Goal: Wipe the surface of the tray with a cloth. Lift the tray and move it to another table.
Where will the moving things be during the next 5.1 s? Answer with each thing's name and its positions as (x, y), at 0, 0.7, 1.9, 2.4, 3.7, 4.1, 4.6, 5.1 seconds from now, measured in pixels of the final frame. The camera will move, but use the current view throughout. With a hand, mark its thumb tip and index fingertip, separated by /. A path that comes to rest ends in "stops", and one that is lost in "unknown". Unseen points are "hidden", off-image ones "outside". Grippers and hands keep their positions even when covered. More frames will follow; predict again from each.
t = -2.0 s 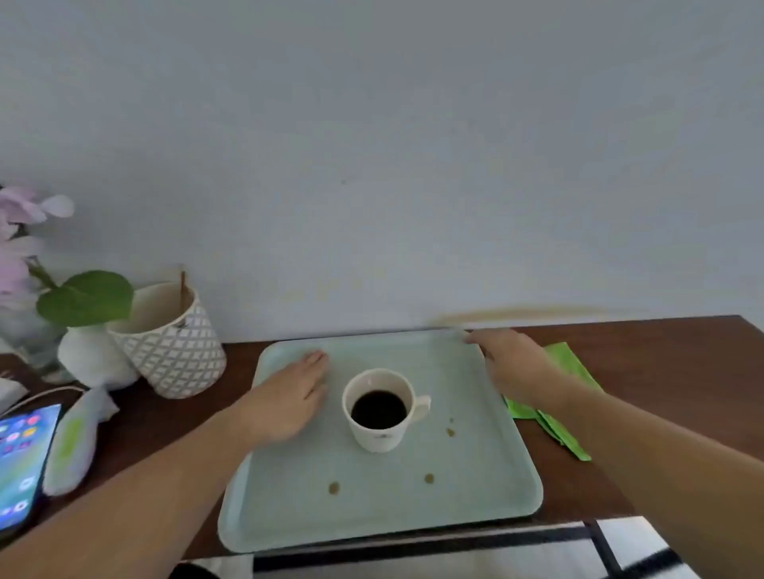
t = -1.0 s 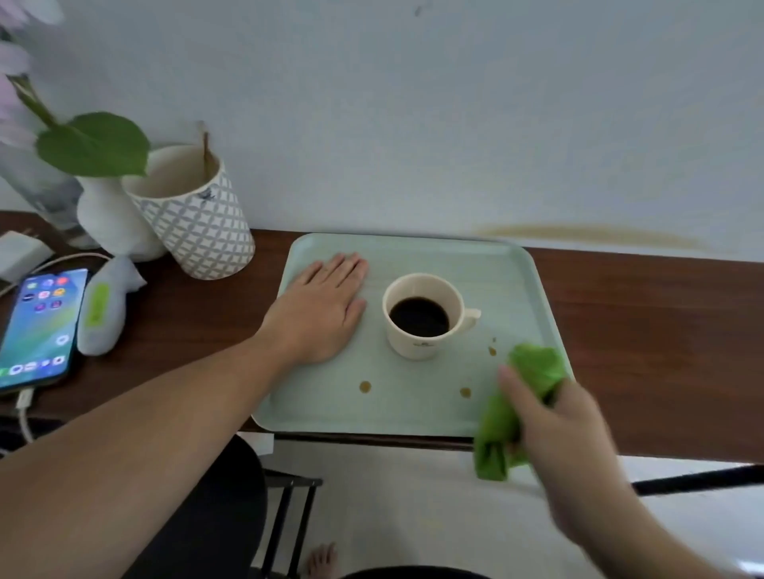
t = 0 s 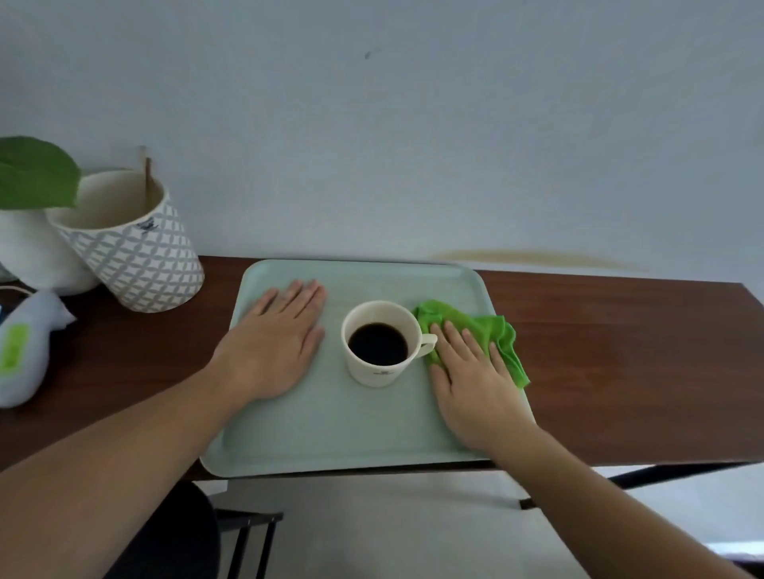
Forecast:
green cloth: (470, 344) (454, 362) (473, 285) (392, 410) (465, 385) (559, 343) (557, 316) (577, 328)
white cup of coffee: (380, 343) (367, 337) (357, 335) stops
left hand: (318, 325)/(321, 284) (320, 323)/(323, 283) (312, 318)/(323, 287) (315, 318)/(324, 281) (308, 317)/(321, 276) (305, 326)/(313, 293) (312, 319)/(320, 284) (247, 360)/(219, 328)
right hand: (436, 362)/(436, 321) (413, 391)/(412, 337) (435, 312)/(437, 272) (351, 445)/(333, 434) (413, 457)/(402, 416) (535, 335)/(501, 332) (583, 303)/(573, 309) (482, 368)/(513, 366)

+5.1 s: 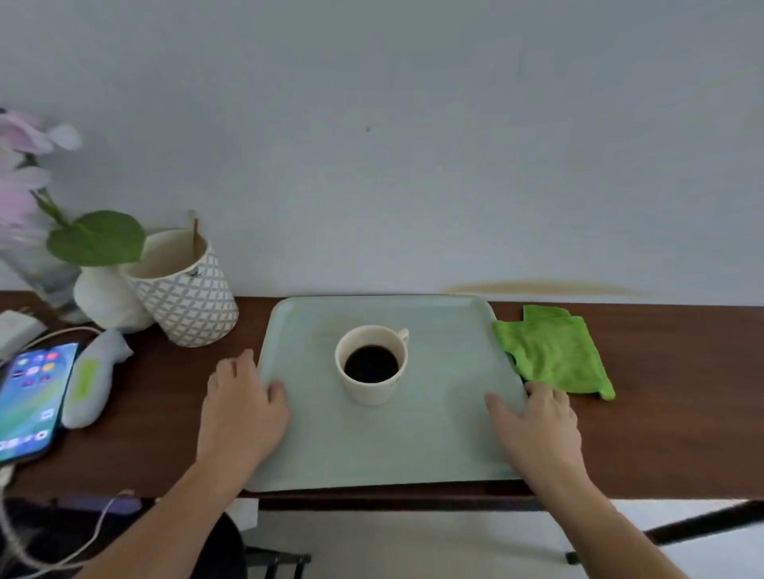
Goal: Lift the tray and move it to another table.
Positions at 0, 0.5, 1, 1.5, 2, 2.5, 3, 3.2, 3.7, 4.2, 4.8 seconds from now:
pale green tray: (387, 388) (380, 392) (380, 391) (384, 387) (401, 414) (628, 467) outside outside outside outside outside
white cup of coffee: (371, 363) (371, 363) (371, 363) (371, 366) (398, 376) (648, 434) outside outside outside outside outside
left hand: (272, 387)/(249, 359) (255, 369)/(245, 384) (283, 378)/(261, 369) (257, 373)/(251, 395) (278, 369)/(259, 393) (501, 377)/(481, 394) (721, 429)/(696, 442) outside outside outside outside
right hand: (490, 395)/(523, 394) (486, 397)/(521, 407) (468, 369)/(509, 358) (505, 382)/(530, 400) (553, 417)/(585, 439) outside outside outside unknown

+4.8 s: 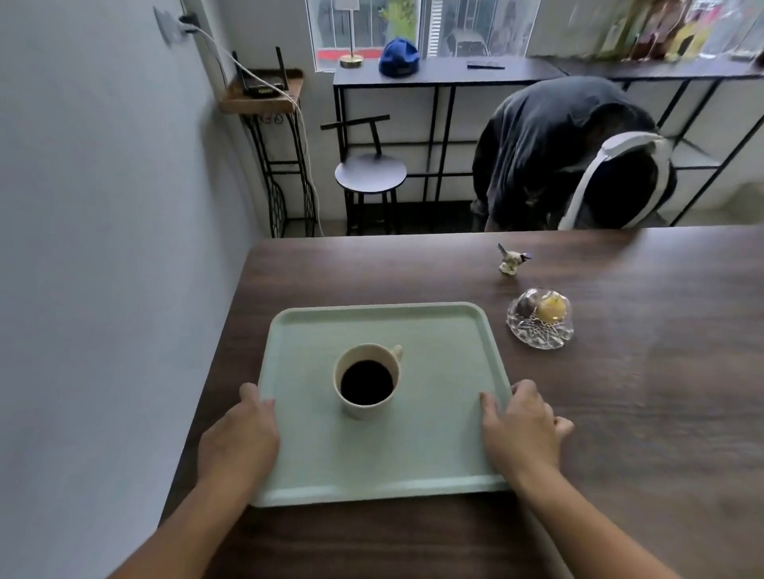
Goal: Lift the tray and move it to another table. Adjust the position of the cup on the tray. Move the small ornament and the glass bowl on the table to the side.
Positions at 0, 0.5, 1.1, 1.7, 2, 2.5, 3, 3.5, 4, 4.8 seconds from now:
white cup of coffee: (366, 380) (366, 386) (377, 383) stops
small bird ornament: (512, 260) (512, 260) (512, 260) (512, 260) (512, 260) (512, 260) (512, 260) (512, 260) (511, 258) (295, 253)
small glass bowl: (540, 319) (540, 319) (540, 319) (540, 319) (540, 319) (540, 319) (540, 319) (538, 314) (533, 308) (376, 250)
left hand: (266, 391)/(261, 412) (320, 411)/(281, 368) (401, 416)/(370, 358) (362, 436)/(332, 351) (332, 449)/(308, 393) (333, 450)/(309, 393) (331, 374)/(332, 333) (503, 264)/(476, 238) (522, 270)/(515, 239) (305, 260)/(297, 250)
right hand: (489, 392)/(509, 399) (470, 378)/(484, 367) (404, 332)/(374, 357) (438, 382)/(438, 362) (443, 412)/(453, 380) (443, 413)/(453, 380) (476, 372)/(510, 347) (506, 320)/(564, 292) (508, 318)/(559, 286) (361, 273)/(383, 230)

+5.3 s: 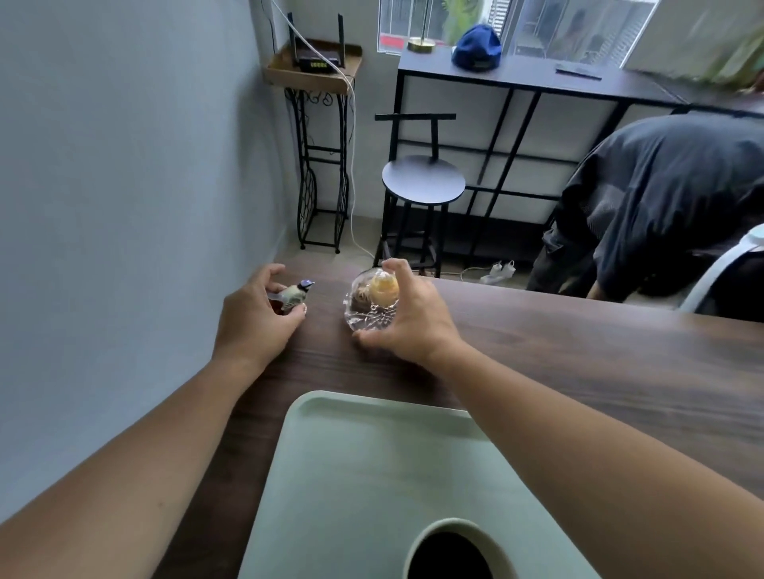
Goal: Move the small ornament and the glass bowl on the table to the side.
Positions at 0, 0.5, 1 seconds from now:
left hand: (306, 307)/(285, 269) (290, 360)/(245, 307) (268, 550)/(272, 473)
right hand: (359, 338)/(382, 269) (464, 395)/(505, 334) outside/(629, 541)

